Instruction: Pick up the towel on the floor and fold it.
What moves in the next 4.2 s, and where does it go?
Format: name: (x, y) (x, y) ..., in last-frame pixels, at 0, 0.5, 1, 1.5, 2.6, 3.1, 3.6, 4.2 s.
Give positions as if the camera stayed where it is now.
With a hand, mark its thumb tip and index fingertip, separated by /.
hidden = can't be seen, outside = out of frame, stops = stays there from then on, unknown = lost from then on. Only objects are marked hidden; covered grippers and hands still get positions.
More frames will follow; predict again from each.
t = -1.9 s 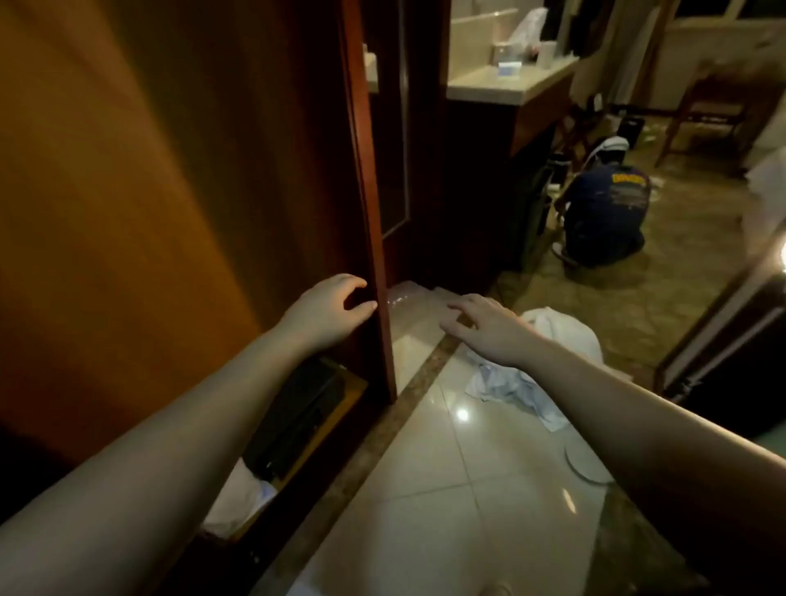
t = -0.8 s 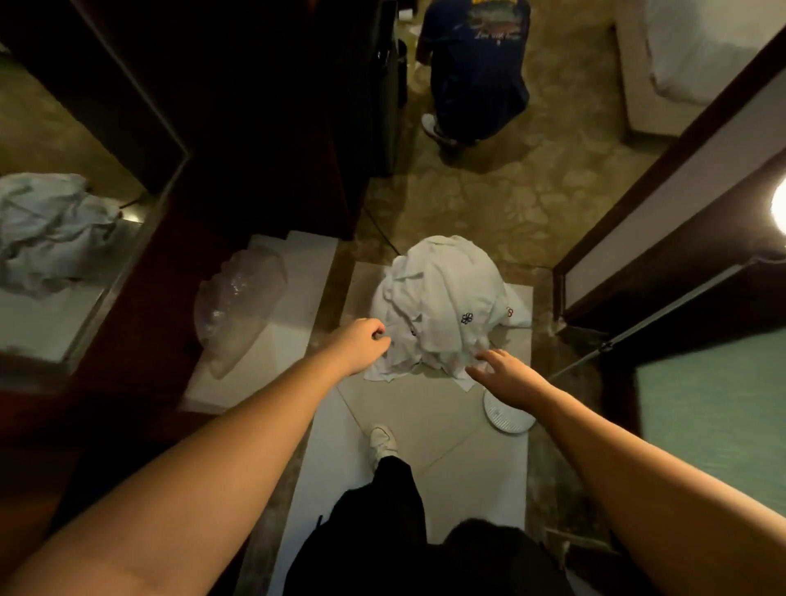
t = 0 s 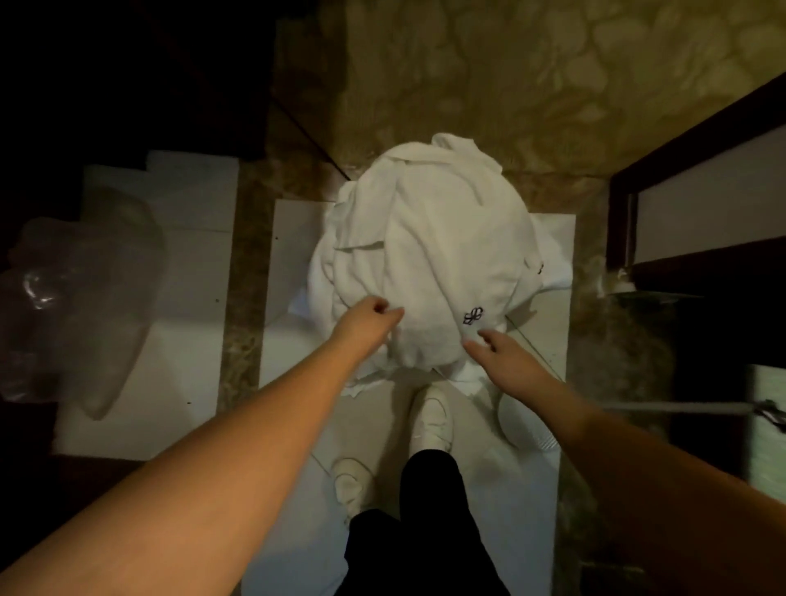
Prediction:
white towel with purple flower logo: (445, 242) (440, 245) (443, 246) (477, 122) hidden hidden hidden hidden
left hand: (402, 309)/(389, 308) (412, 290)/(406, 290) (436, 237)/(446, 243) outside unknown
right hand: (463, 337)/(476, 330) (434, 325)/(451, 298) (420, 317)/(448, 282) (542, 236)/(527, 252) unknown

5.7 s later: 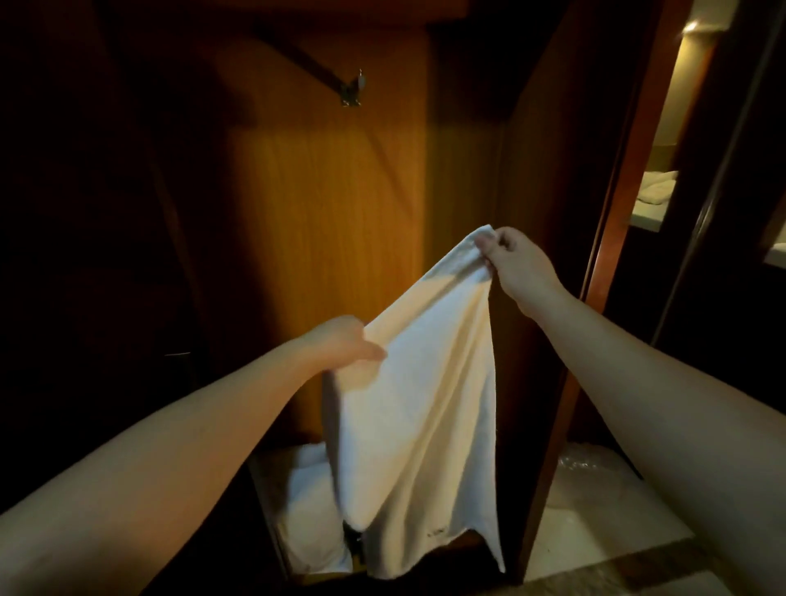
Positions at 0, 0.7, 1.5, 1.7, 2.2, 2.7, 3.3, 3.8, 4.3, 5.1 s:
white towel with purple flower logo: (420, 406) (414, 396) (347, 498) (344, 516) (369, 508) (389, 505) (404, 501) (381, 464) (344, 454) (335, 463)
left hand: (384, 353)/(370, 348) (290, 345)/(294, 346) (336, 365)/(348, 374) (356, 372)/(369, 369) (339, 367)/(393, 374) (355, 381)/(364, 354) (312, 394)/(310, 386) (317, 356)/(310, 349) (296, 337)/(322, 333) (307, 339)/(328, 337)
right hand: (478, 233)/(479, 251) (511, 260)/(510, 271) (400, 375)/(384, 375) (387, 375)/(366, 384) (371, 396)/(383, 350) (421, 353)/(403, 346) (462, 354)/(449, 350) (467, 331)/(450, 336) (444, 292)/(423, 299) (416, 365)/(393, 355)

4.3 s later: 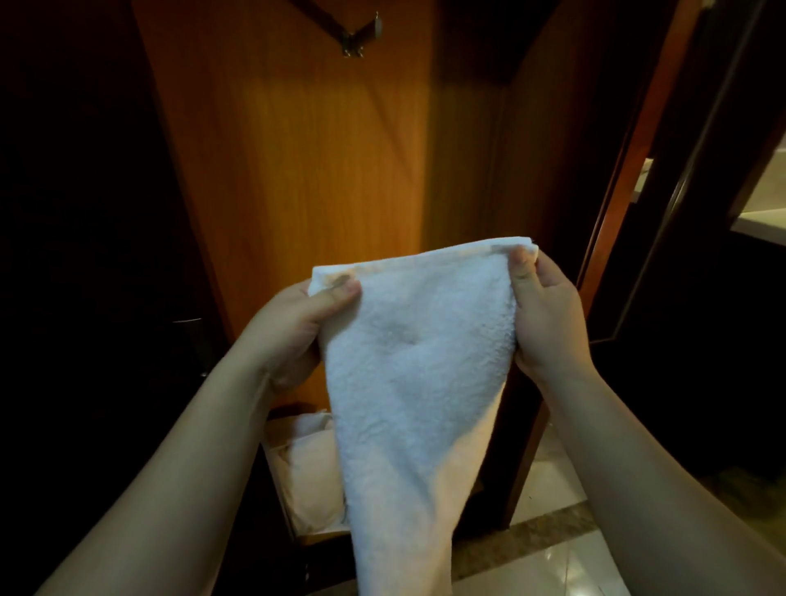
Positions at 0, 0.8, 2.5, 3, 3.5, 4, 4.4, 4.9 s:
white towel with purple flower logo: (415, 399) (394, 412) hidden hidden (395, 466) (413, 419) (413, 410) (386, 405)
right hand: (523, 235)/(485, 247) (476, 313)/(440, 307) unknown

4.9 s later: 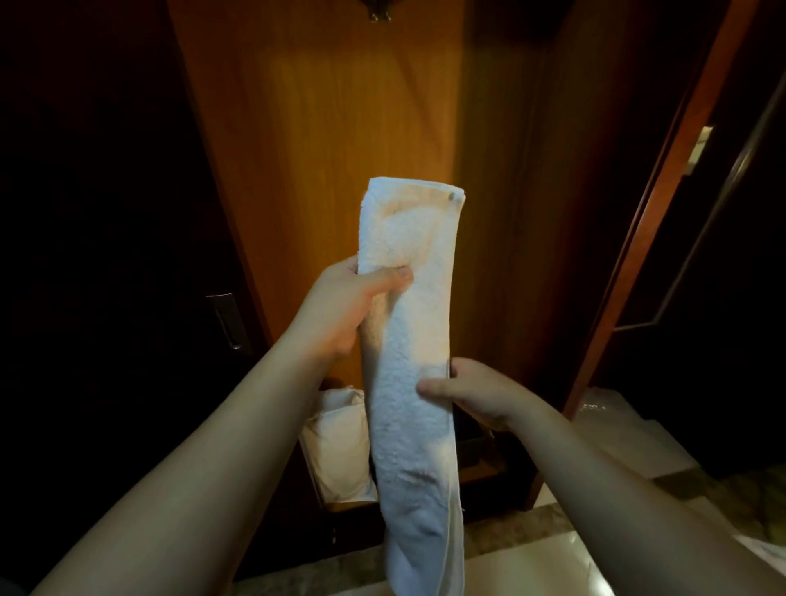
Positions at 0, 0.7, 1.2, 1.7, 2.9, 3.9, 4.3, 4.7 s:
white towel with purple flower logo: (409, 381) (416, 337) (413, 294) (415, 298) (426, 310) (439, 239) (425, 268) (419, 309)
left hand: (409, 274)/(406, 258) (395, 217)/(395, 212) (425, 177)/(428, 174) (386, 150)/(398, 152) (425, 244)/(411, 217) (466, 289)/(446, 265) (398, 175)/(395, 188) (411, 158)/(413, 169)
right hand: (408, 387)/(405, 377) (424, 326)/(447, 286) (389, 329)/(400, 311) (419, 287)/(411, 299) (443, 169)/(418, 211) (464, 165)/(461, 186) (452, 151)/(460, 138) (476, 174)/(439, 203)

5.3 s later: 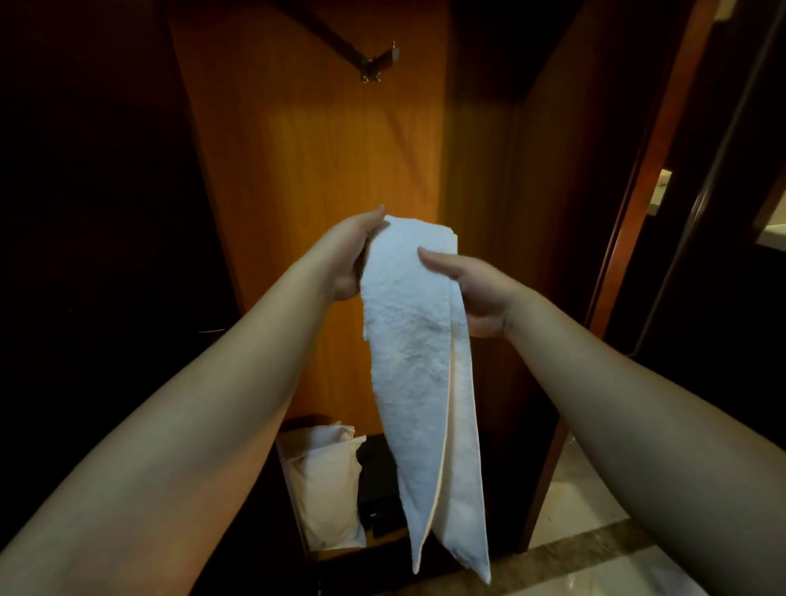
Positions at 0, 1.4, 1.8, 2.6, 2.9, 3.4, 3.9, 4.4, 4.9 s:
white towel with purple flower logo: (419, 350) (417, 242) (425, 235) (426, 258) (431, 279) (433, 290) (420, 227) (387, 143) (391, 113)
left hand: (390, 207)/(407, 236) (373, 296)/(366, 295) (328, 325)/(325, 316) (295, 338)/(302, 314) (266, 353)/(280, 340) (273, 360)/(296, 369) (384, 397)/(359, 373) (381, 218)/(430, 217) (316, 122)/(360, 135)
right hand: (412, 256)/(387, 275) (422, 210)/(421, 232) (474, 200)/(466, 191) (527, 216)/(525, 207) (517, 243)/(504, 239) (513, 248)/(486, 251) (481, 185)/(465, 188) (439, 90)/(420, 115) (450, 77)/(432, 99)

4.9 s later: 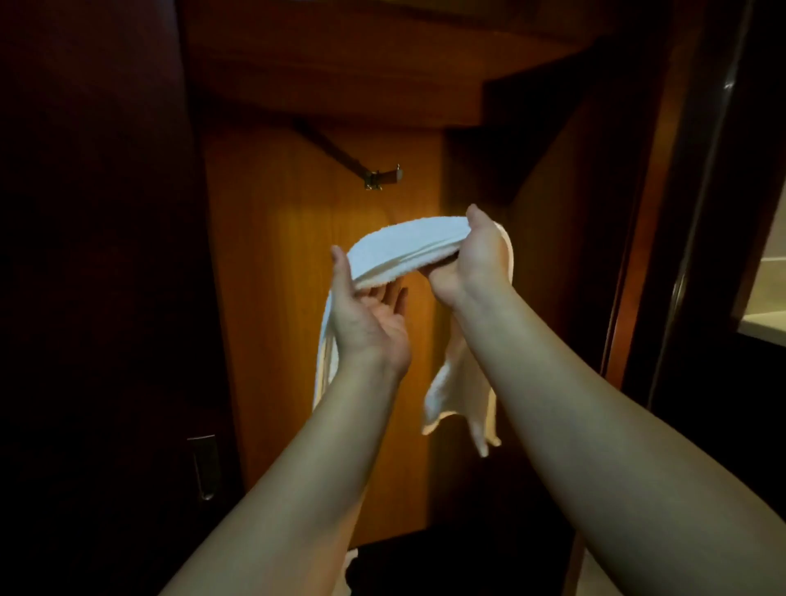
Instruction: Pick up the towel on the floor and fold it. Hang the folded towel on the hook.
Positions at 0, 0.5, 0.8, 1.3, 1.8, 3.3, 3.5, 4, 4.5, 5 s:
white towel with purple flower logo: (409, 245) (409, 192) (408, 145) (398, 149) (387, 163) (383, 239) (383, 239) hidden hidden hidden
left hand: (336, 247)/(373, 253) (332, 193)/(347, 200) (337, 112)/(358, 139) (339, 118)/(359, 146) (337, 136)/(355, 159) (430, 408)/(423, 405) (479, 486)/(473, 484) outside outside outside
right hand: (457, 208)/(440, 223) (476, 187)/(470, 200) (479, 141)/(467, 157) (452, 137)/(435, 158) (429, 157)/(420, 173) (484, 419)/(489, 407) (545, 510)/(553, 501) outside outside outside

